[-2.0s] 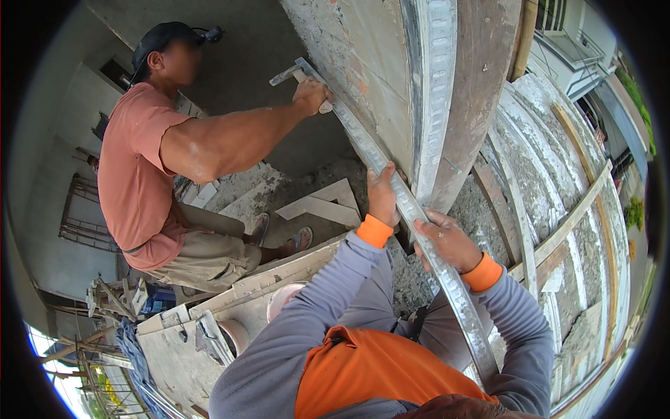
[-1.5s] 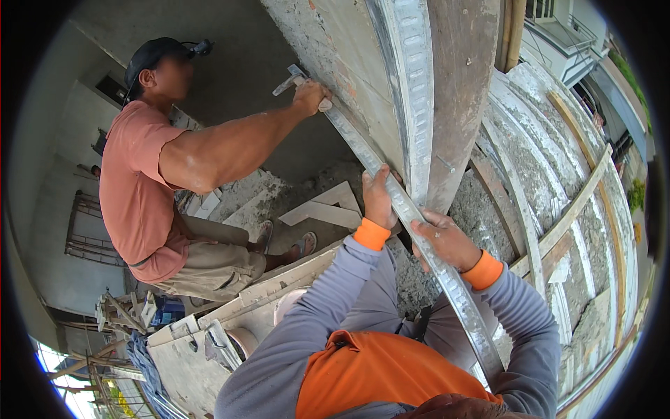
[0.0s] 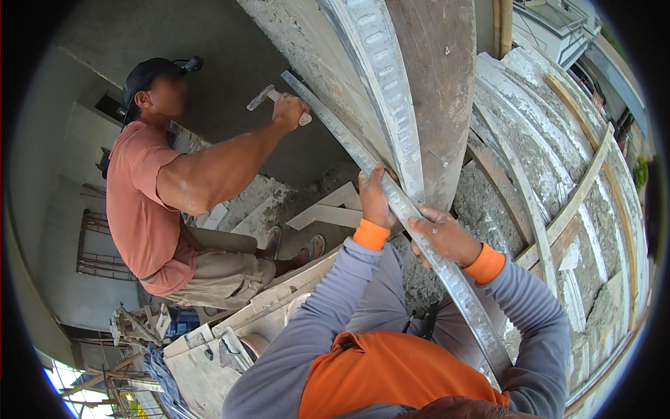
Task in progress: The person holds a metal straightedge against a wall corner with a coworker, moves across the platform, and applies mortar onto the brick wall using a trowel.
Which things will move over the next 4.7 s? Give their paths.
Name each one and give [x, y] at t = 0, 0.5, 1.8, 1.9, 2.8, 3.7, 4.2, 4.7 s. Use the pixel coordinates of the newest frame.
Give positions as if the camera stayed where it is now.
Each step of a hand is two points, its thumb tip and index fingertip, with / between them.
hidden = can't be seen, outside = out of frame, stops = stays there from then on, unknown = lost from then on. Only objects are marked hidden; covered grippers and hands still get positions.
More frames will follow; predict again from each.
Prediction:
left hand: [378, 166]/[382, 162] [380, 166]/[382, 165] [380, 164]/[382, 167] [380, 164]/[382, 167] [386, 162]/[385, 165] [388, 161]/[384, 159] [381, 153]/[384, 156] [374, 154]/[382, 160]

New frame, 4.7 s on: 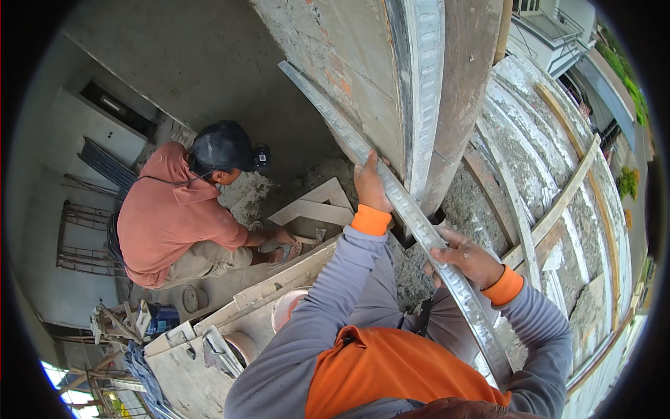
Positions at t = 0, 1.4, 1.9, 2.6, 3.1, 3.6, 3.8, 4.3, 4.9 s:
long metal straightedge: [399, 195] [403, 205] [404, 207] stops
right hand: [434, 250]/[424, 234] [453, 299]/[450, 252] stops

